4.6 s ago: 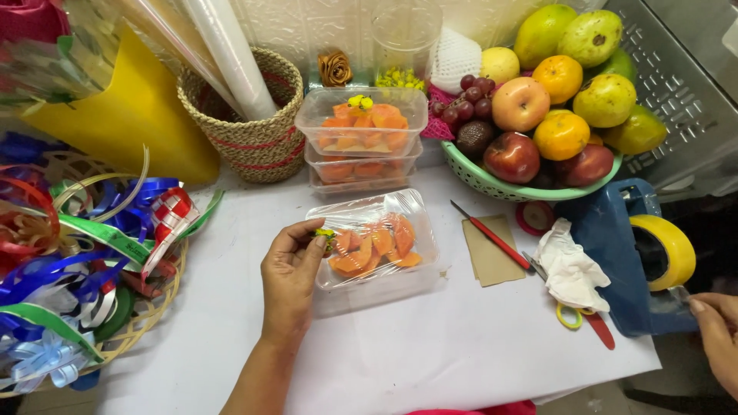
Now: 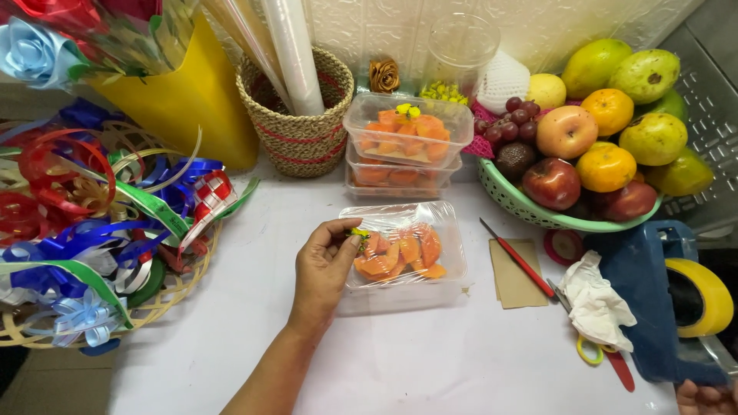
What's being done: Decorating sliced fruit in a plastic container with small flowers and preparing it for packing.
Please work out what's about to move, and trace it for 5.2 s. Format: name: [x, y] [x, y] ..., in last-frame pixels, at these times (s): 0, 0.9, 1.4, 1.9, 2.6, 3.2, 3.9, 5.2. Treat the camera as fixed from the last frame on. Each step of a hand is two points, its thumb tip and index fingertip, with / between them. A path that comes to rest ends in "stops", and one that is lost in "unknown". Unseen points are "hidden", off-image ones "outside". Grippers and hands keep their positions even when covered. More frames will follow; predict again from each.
small yellow flower sprig: [361, 236] [361, 236] [377, 237] [398, 243] [403, 251] [403, 248] [405, 251] [408, 251]
left hand: [357, 239]/[358, 219] [358, 239]/[360, 222] [374, 240]/[378, 223] [395, 247]/[398, 228] [402, 255]/[403, 229] [393, 248]/[406, 229] [397, 253]/[406, 235] [402, 256]/[411, 231]

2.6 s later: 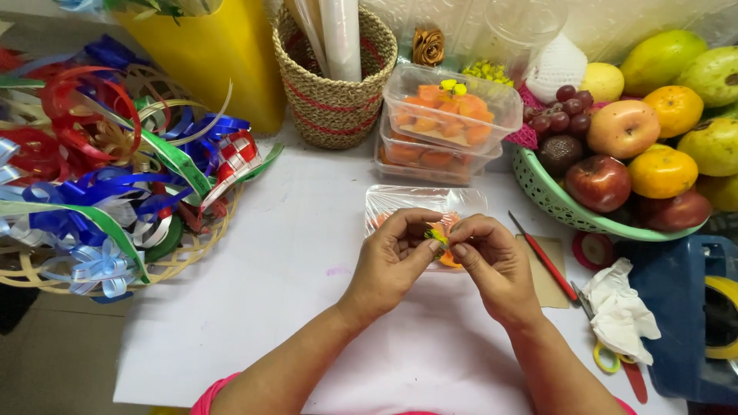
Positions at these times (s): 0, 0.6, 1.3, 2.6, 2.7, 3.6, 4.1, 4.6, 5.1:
right hand: [456, 245]/[454, 238] [455, 238]/[450, 231] [438, 249]/[450, 228] [448, 239]/[454, 226] [448, 238]/[454, 226] [459, 236]/[453, 231] [461, 233]/[454, 227] [461, 233]/[458, 223] [460, 238]/[459, 230]

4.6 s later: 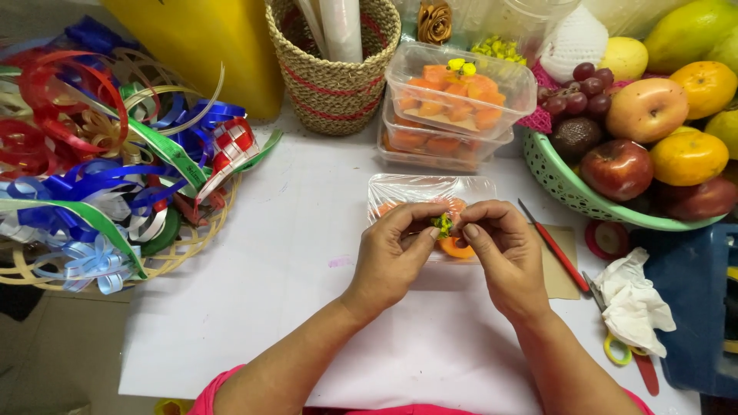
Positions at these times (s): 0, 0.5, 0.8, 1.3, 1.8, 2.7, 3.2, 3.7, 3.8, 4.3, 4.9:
left hand: [434, 231]/[444, 207] [435, 233]/[445, 209] [436, 234]/[443, 212] [431, 234]/[439, 214] [433, 235]/[440, 214] [441, 238]/[449, 218] [440, 232]/[453, 211] [440, 235]/[452, 211] [440, 234]/[453, 211] [438, 235]/[453, 212] [437, 236]/[458, 217]
right hand: [468, 225]/[466, 214] [467, 230]/[466, 222] [466, 233]/[463, 225] [462, 238]/[459, 232] [461, 238]/[454, 231] [460, 238]/[470, 210] [458, 237]/[470, 216] [455, 234]/[469, 212] [453, 234]/[468, 212] [452, 234]/[463, 219] [449, 232]/[453, 225]

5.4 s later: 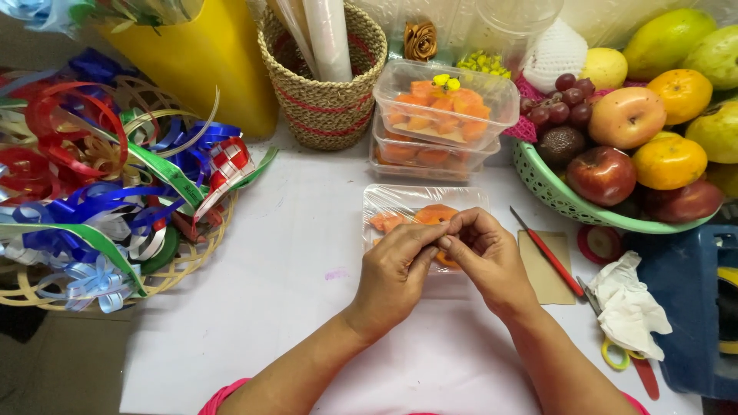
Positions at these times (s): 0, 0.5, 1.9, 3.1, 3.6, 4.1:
left hand: [434, 246]/[449, 227] [432, 248]/[445, 223] [439, 254]/[449, 230] [430, 239]/[447, 217] [432, 240]/[436, 239] [430, 239]/[432, 242]

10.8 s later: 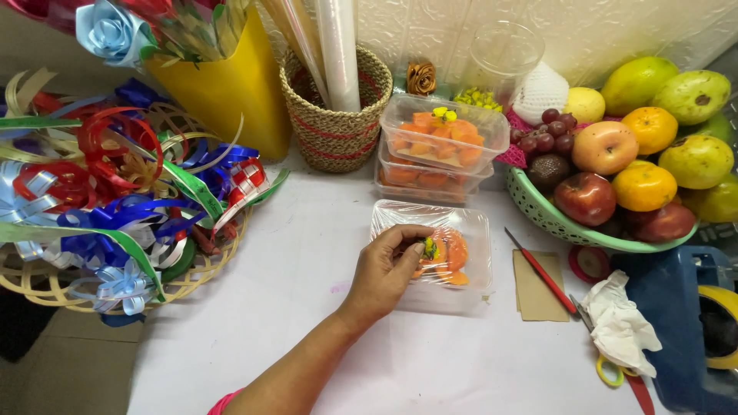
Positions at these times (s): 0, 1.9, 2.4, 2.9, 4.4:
small yellow flower sprig: [429, 247] [429, 250] [429, 250] [429, 249] [441, 257]
left hand: [418, 248]/[431, 233] [418, 248]/[430, 233] [417, 249]/[430, 233] [418, 249]/[430, 232] [430, 260]/[443, 242]

